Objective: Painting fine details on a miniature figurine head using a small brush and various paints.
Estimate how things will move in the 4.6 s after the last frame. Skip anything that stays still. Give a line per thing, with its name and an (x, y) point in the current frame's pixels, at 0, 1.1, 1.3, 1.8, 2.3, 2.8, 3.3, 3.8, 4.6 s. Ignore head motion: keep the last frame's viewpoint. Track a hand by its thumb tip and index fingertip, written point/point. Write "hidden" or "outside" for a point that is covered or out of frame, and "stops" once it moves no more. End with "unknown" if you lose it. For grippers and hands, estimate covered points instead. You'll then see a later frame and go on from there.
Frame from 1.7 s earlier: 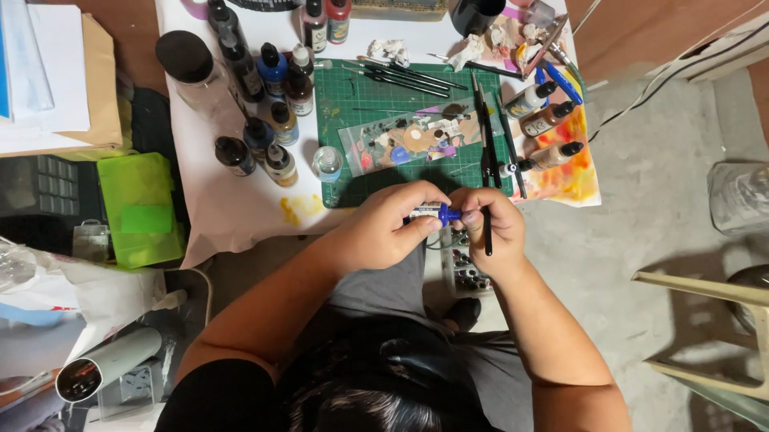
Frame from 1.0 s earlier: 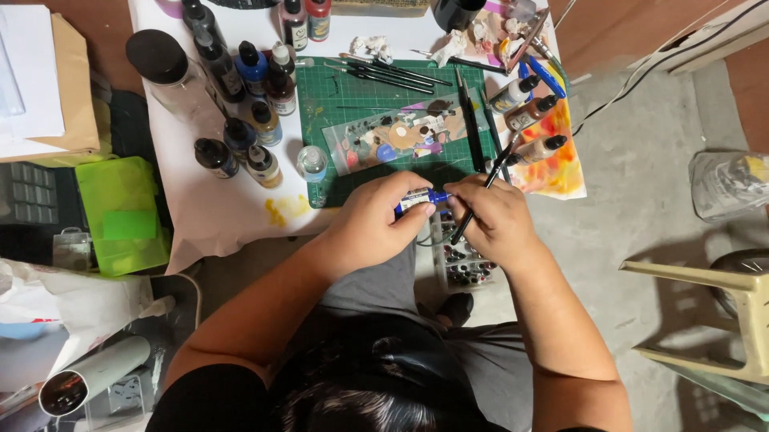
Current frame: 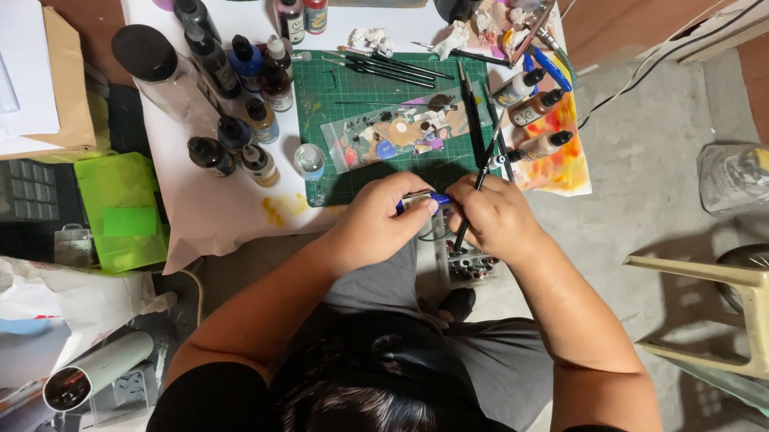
small blue paint bottle: (416, 202) (417, 199) (417, 206) (426, 223) (428, 231) (430, 235) (433, 234) stops
black-handled hobby knife: (477, 192) (486, 191) (483, 190) (486, 205) (486, 217) (485, 219) (493, 221) (502, 216) (501, 216)
blue dropper nozzle tip: (443, 199) (447, 200) (449, 214) (453, 232) (453, 238) (454, 241) (458, 239) (462, 238) (464, 240)
left hand: (430, 201)/(433, 190) (435, 205)/(438, 193) (436, 212)/(442, 209) (439, 224)/(435, 232) (442, 231)/(442, 235) (446, 233)/(439, 237) (448, 232)/(439, 239) stops
right hand: (446, 210)/(450, 195) (446, 208)/(449, 196) (440, 220)/(448, 212) (443, 242)/(455, 232) (441, 250)/(457, 239) (447, 253)/(457, 240) (446, 250)/(467, 245) (447, 247)/(463, 239) (451, 249)/(471, 241)

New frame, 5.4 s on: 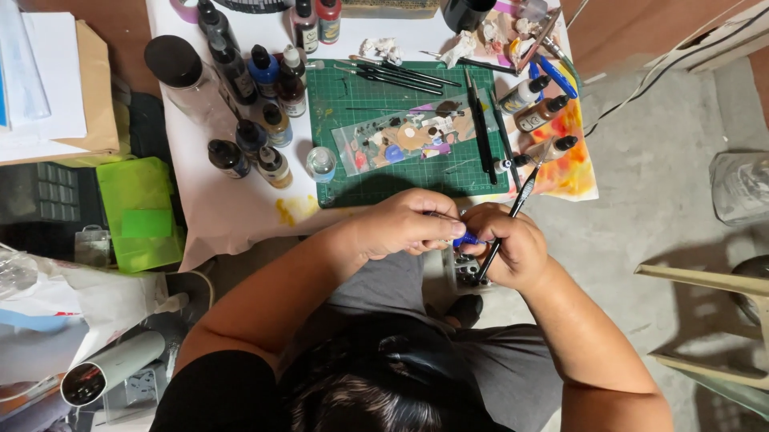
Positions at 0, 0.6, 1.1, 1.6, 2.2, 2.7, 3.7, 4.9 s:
small blue paint bottle: (451, 235) (453, 237) (450, 239) (454, 234) (447, 209) (445, 213) (397, 189) (398, 193)
black-handled hobby knife: (509, 220) (509, 218) (511, 221) (509, 227) (516, 202) (509, 199) (500, 123) (488, 138)
blue dropper nozzle tip: (473, 239) (475, 241) (474, 241) (478, 236) (479, 211) (473, 208) (420, 182) (422, 186)
left hand: (463, 231)/(455, 239) (464, 232)/(456, 239) (462, 232)/(451, 238) (464, 228)/(456, 236) (461, 214)/(463, 203) (456, 220)/(455, 195) (412, 196)/(404, 171) (417, 201)/(410, 176)
right hand: (461, 245)/(478, 238) (461, 246)/(478, 240) (463, 247)/(479, 241) (465, 244)/(484, 250) (472, 218)/(484, 206) (471, 212)/(472, 202) (540, 177)/(532, 136) (538, 93)/(551, 63)

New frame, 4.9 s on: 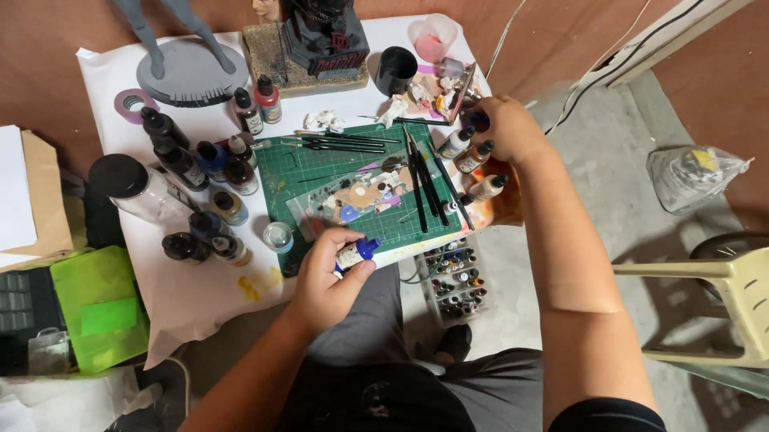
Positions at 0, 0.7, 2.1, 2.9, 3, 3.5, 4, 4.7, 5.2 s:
small blue paint bottle: (353, 254) (359, 248) (407, 285) (406, 288) (407, 288) (407, 288) (407, 292) (404, 282) (408, 286)
blue-handled nippers: (476, 120) (584, 149) (466, 299) (461, 305) stops
blue dropper nozzle tip: (375, 244) (374, 236) (418, 273) (419, 278) (420, 278) (420, 278) (421, 283) (415, 273) (420, 278)
left hand: (372, 259)/(362, 236) (371, 254)/(374, 229) (431, 293)/(427, 265) (434, 290)/(427, 281) (434, 290)/(426, 282) (436, 291)/(427, 282) (435, 292)/(426, 286) (443, 288)/(424, 281) (442, 292)/(423, 283)
right hand: (471, 138)/(477, 111) (567, 154)/(580, 140) (454, 296)/(455, 280) (449, 304)/(448, 288) stops

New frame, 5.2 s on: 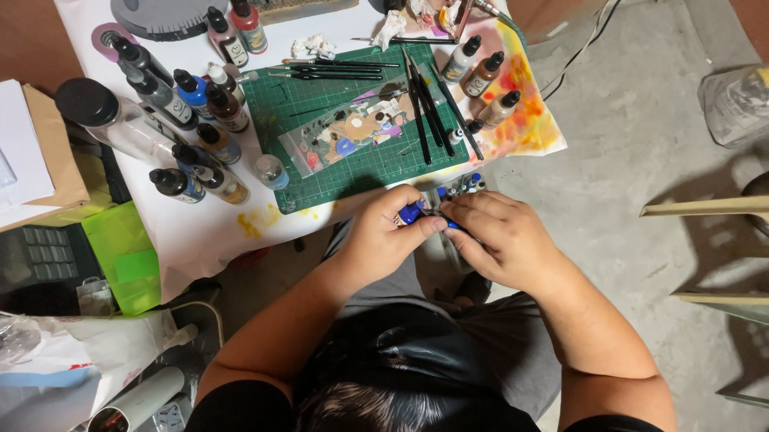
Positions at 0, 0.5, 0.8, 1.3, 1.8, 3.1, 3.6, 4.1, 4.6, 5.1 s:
small blue paint bottle: (406, 215) (409, 221) (409, 218) (408, 214) (411, 216) (414, 221) (414, 223) (418, 227) (419, 224) (419, 221)
blue dropper nozzle tip: (419, 205) (422, 211) (423, 208) (422, 203) (424, 206) (427, 213) stops
right hand: (446, 230)/(445, 215) (446, 233)/(443, 218) (445, 231)/(444, 218) (449, 227)/(448, 215) (447, 229)/(446, 216) (451, 236)/(450, 226) stops

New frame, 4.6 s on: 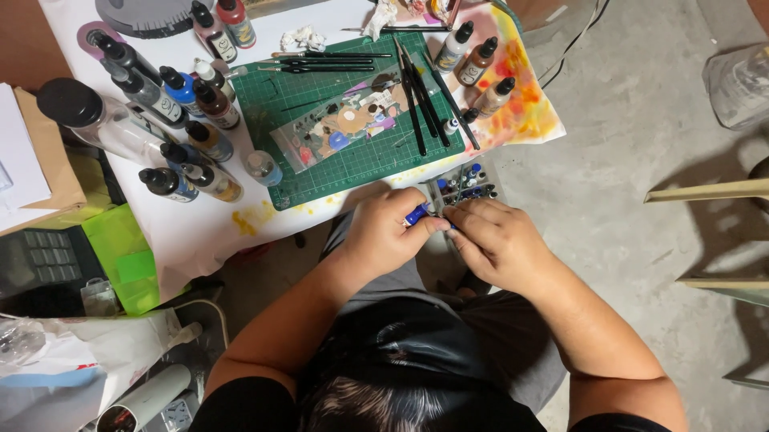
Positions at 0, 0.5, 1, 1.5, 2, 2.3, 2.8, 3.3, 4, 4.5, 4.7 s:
small blue paint bottle: (412, 217) (413, 214) (416, 211) (415, 210) (416, 215) (416, 215) (417, 214) (417, 210) (395, 200) (381, 198) (375, 191)
blue-handled nippers: (453, 224) (453, 224) (458, 221) (457, 222) (456, 225) (457, 225) (456, 224) (458, 224) (481, 219) (524, 76) (508, 58)
blue dropper nozzle tip: (425, 209) (426, 206) (429, 204) (429, 203) (429, 208) (429, 207) (431, 207) (430, 203) (405, 186) (389, 183) (387, 174)
left hand: (444, 219)/(422, 209) (444, 220)/(423, 207) (450, 215)/(425, 207) (451, 219)/(426, 204) (449, 220)/(427, 205) (448, 219)/(427, 206) (448, 218)/(426, 205) (449, 218)/(426, 206) (428, 215)/(412, 192) (398, 207)/(391, 175) (395, 200)/(385, 169)
right hand: (448, 232)/(449, 224) (448, 229)/(448, 221) (450, 224)/(449, 213) (450, 227)/(449, 218) (450, 230)/(449, 222) (451, 230)/(450, 221) (450, 230)/(450, 219) (449, 227)/(448, 216) (488, 206)/(471, 205) (512, 82)/(522, 64) (493, 65)/(504, 47)

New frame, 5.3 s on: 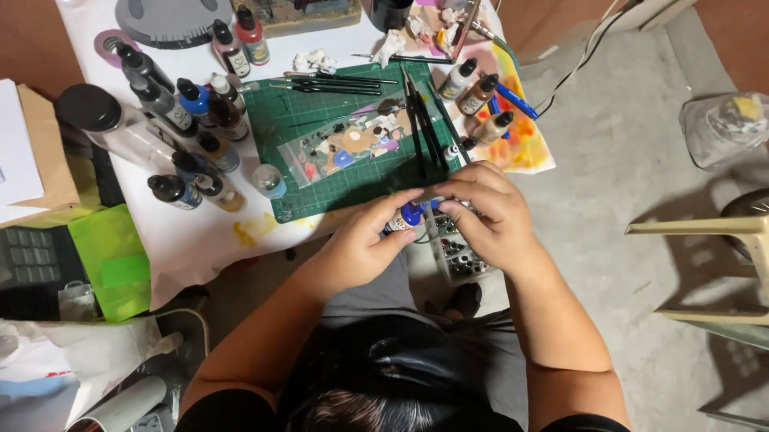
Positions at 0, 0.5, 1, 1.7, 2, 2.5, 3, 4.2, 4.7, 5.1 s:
small blue paint bottle: (402, 218) (402, 225) (397, 225) (386, 229) (384, 228) (325, 235) (315, 220) (320, 222) stops
blue dropper nozzle tip: (427, 206) (422, 213) (425, 209) (443, 211) (438, 209) (406, 166) (344, 151) hidden hidden hidden
left hand: (414, 233)/(418, 190) (411, 235)/(415, 197) (402, 237)/(411, 201) (398, 245)/(397, 215) (395, 243)/(392, 213) (338, 241)/(328, 219) (331, 228)/(320, 203) stops
right hand: (439, 200)/(438, 189) (427, 212)/(432, 209) (438, 204)/(435, 205) (442, 208)/(437, 212) (438, 208)/(433, 210) (410, 162)/(409, 161) (346, 143)/(349, 142) (319, 151)/(324, 154) stops

